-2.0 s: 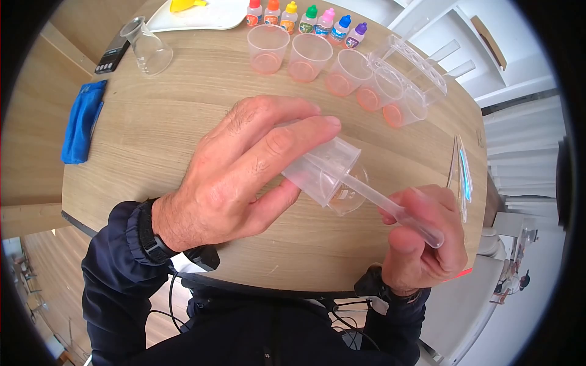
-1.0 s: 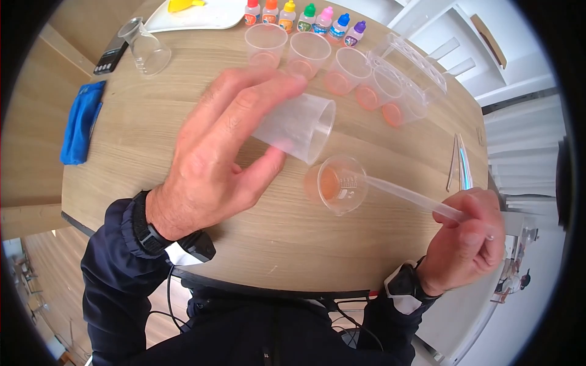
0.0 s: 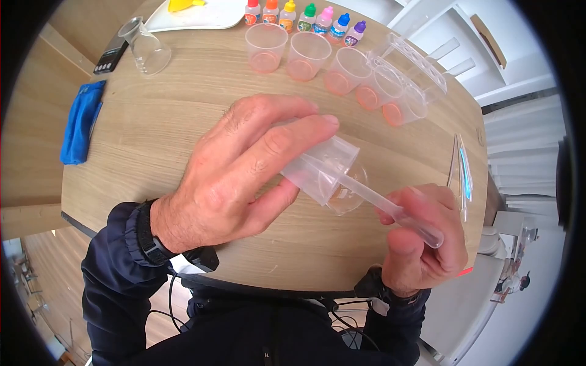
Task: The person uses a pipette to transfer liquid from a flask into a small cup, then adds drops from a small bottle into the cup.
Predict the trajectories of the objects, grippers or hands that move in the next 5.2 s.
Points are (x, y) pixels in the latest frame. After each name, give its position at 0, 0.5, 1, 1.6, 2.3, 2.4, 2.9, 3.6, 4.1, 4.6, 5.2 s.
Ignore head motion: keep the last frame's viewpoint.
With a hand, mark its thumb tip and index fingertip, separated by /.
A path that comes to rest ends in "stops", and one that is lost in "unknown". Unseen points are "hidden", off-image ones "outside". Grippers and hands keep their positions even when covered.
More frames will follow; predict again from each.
clear plastic pipette: (375, 199) (424, 203) (425, 215) (418, 245) (402, 253) (399, 253) (400, 251) (408, 239) (441, 225) (394, 219) (370, 206)
small translucent measuring cup: (320, 167) (285, 109) (275, 100) (425, 77) (445, 124) (441, 125) (429, 127) stops
clear plastic cup: (404, 107) (404, 107) (404, 107) (404, 107) hidden hidden hidden (416, 92) (300, 124) (294, 172) (294, 181)
left hand: (292, 168)/(326, 121) (264, 133)/(290, 69) (290, 141)/(281, 61) (427, 116)/(451, 57) (447, 144)/(456, 113) (442, 145)/(450, 114) (428, 139)/(450, 105) (430, 115)/(446, 87) (303, 152)/(362, 78) (284, 188)/(315, 139) (284, 191)/(308, 140)
right hand: (364, 244)/(402, 193) (475, 242)/(471, 195) (417, 220)/(442, 202) (412, 250)/(422, 248) (401, 249)/(406, 243) (400, 248)/(402, 241) (401, 246)/(402, 238) (407, 238)/(416, 236) (425, 236)/(462, 220) (372, 248)/(424, 210) (350, 238)/(394, 203)

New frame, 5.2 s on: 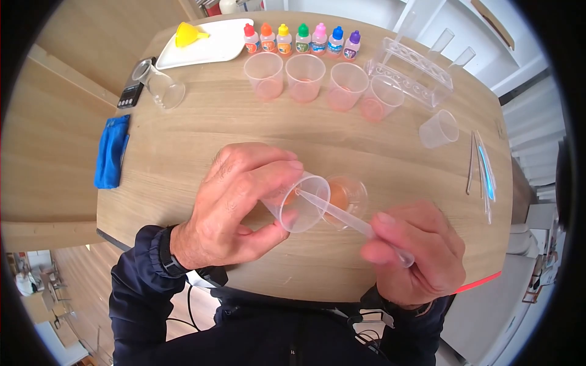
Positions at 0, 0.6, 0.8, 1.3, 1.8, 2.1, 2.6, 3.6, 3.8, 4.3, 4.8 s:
clear plastic pipette: (353, 221) (358, 223) (427, 220) (423, 212) (350, 219) (345, 221) (348, 221) (372, 223) (347, 227) stops
clear plastic cup: (297, 199) (293, 196) (279, 168) (278, 167) (295, 198) (297, 201) (296, 200) (292, 192) (298, 203) stops
left hand: (286, 210)/(294, 165) (280, 206)/(286, 158) (264, 188)/(269, 137) (262, 184)/(268, 134) (281, 209)/(290, 163) (282, 210)/(290, 167) (282, 210)/(289, 165) (277, 205)/(285, 158) (280, 211)/(291, 170) stops
right hand: (338, 251)/(373, 218) (395, 284)/(419, 211) (468, 261)/(475, 202) (462, 244)/(472, 197) (340, 260)/(380, 211) (336, 253)/(367, 218) (339, 261)/(382, 209) (395, 288)/(426, 214) (333, 268)/(373, 219) (327, 257)/(361, 220) (326, 261)/(366, 212)

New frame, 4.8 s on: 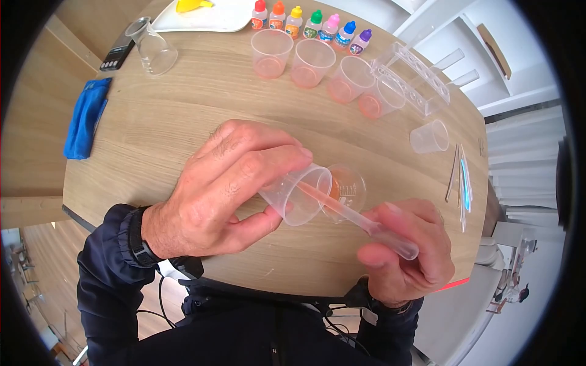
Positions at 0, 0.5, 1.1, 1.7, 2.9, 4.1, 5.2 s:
clear plastic pipette: (355, 218) (400, 223) (432, 217) (344, 217) (426, 222) (352, 228) (405, 227)
clear plastic cup: (298, 192) (294, 181) (288, 172) (297, 194) (287, 174) (298, 199) (288, 177)
left hand: (279, 200)/(301, 157) (273, 193)/(295, 146) (269, 187)/(289, 136) (277, 199)/(301, 159) (270, 186)/(289, 138) (278, 205)/(306, 164) (270, 190)/(294, 141)
right hand: (329, 255)/(380, 208) (428, 277)/(452, 219) (476, 263)/(480, 212) (333, 252)/(370, 221) (471, 265)/(479, 214) (330, 266)/(371, 231) (431, 291)/(453, 222)

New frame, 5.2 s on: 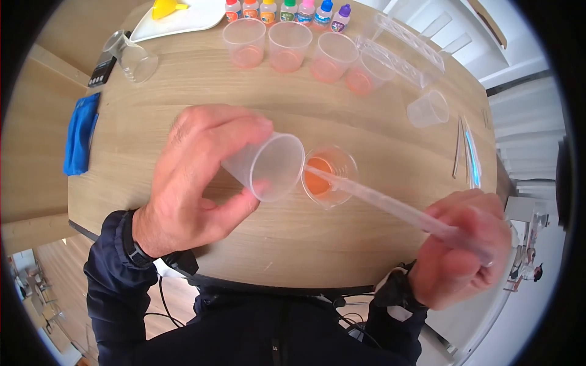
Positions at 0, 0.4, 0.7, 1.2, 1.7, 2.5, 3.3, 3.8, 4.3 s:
clear plastic pipette: (398, 210) (410, 200) (398, 208) (332, 214) (342, 221) (442, 214) (511, 185) stops
clear plastic cup: (266, 165) (260, 154) (264, 163) (277, 185) (277, 184) (234, 122) (428, 77) (404, 88) (403, 90)
left hand: (254, 181)/(264, 126) (249, 171)/(256, 112) (256, 179)/(258, 122) (264, 195)/(278, 147) (264, 193)/(276, 143) (246, 157)/(240, 66) (431, 103)/(438, 59) (404, 107)/(406, 68) (388, 87)/(387, 58)
right hand: (433, 287)/(457, 200) (430, 235)/(458, 194) (426, 281)/(468, 208) (314, 256)/(354, 218) (332, 281)/(380, 210) (454, 224)/(474, 199) (546, 215)/(533, 191) (545, 212)/(529, 182) (541, 210)/(527, 188)

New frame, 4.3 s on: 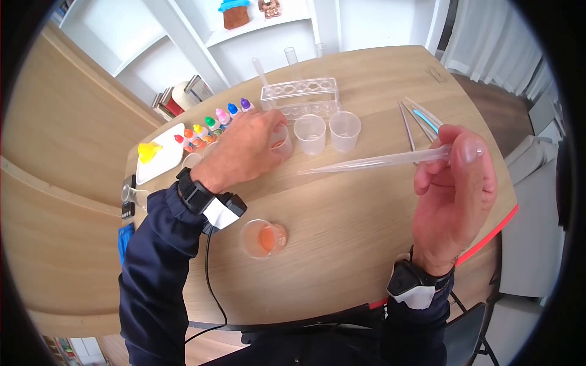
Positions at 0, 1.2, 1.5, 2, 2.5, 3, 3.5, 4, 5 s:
clear plastic pipette: (392, 160) (243, 228) (234, 238) (240, 235) (273, 227) (276, 223) (236, 243) (241, 241) (277, 228)
clear plastic cup: (278, 142) (224, 236) (229, 240) (230, 241) (225, 233) (225, 232) (233, 244) (233, 245) (222, 231)
left hand: (287, 148)/(280, 124) (224, 252)/(205, 218) (224, 251)/(208, 218) (226, 251)/(210, 218) (222, 247)/(204, 213) (222, 246)/(205, 213) (227, 251)/(212, 221) (227, 252)/(211, 222) (219, 244)/(201, 212)
right hand: (468, 139)/(439, 131) (252, 224)/(263, 197) (241, 246)/(237, 223) (247, 251)/(242, 222) (273, 237)/(301, 186) (277, 234)/(305, 194) (238, 263)/(245, 227) (245, 263)/(244, 227) (281, 240)/(302, 199)

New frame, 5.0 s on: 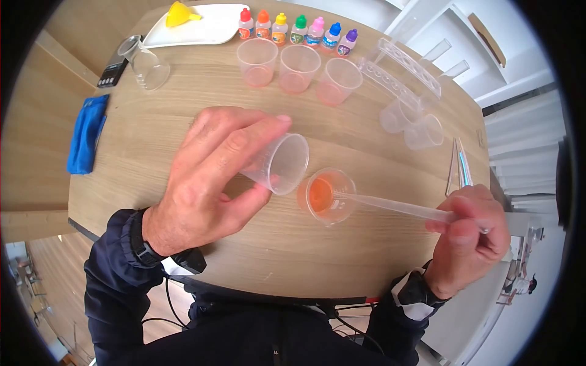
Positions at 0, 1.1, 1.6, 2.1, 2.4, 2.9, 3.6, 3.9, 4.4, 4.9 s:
clear plastic pipette: (412, 210) (354, 205) (408, 215) (397, 206) (350, 209) (344, 210) (416, 213) (402, 217) (361, 215) (343, 215)
clear plastic cup: (277, 162) (290, 190) (274, 160) (280, 171) (289, 191) (290, 192) (277, 167) (277, 167) (287, 188) (290, 195)
left hand: (262, 178)/(282, 123) (272, 195)/(299, 149) (257, 176)/(278, 121) (264, 182)/(285, 130) (274, 196)/(296, 150) (276, 197)/(298, 152) (267, 184)/(283, 127) (270, 182)/(283, 127) (275, 196)/(295, 144) (279, 200)/(302, 155)
right hand: (441, 233)/(458, 197) (342, 239)/(376, 189) (445, 241)/(460, 198) (442, 250)/(453, 194) (344, 245)/(379, 197) (338, 243)/(370, 202) (450, 255)/(464, 199) (408, 241)/(437, 208) (354, 259)/(390, 203) (335, 247)/(363, 213)

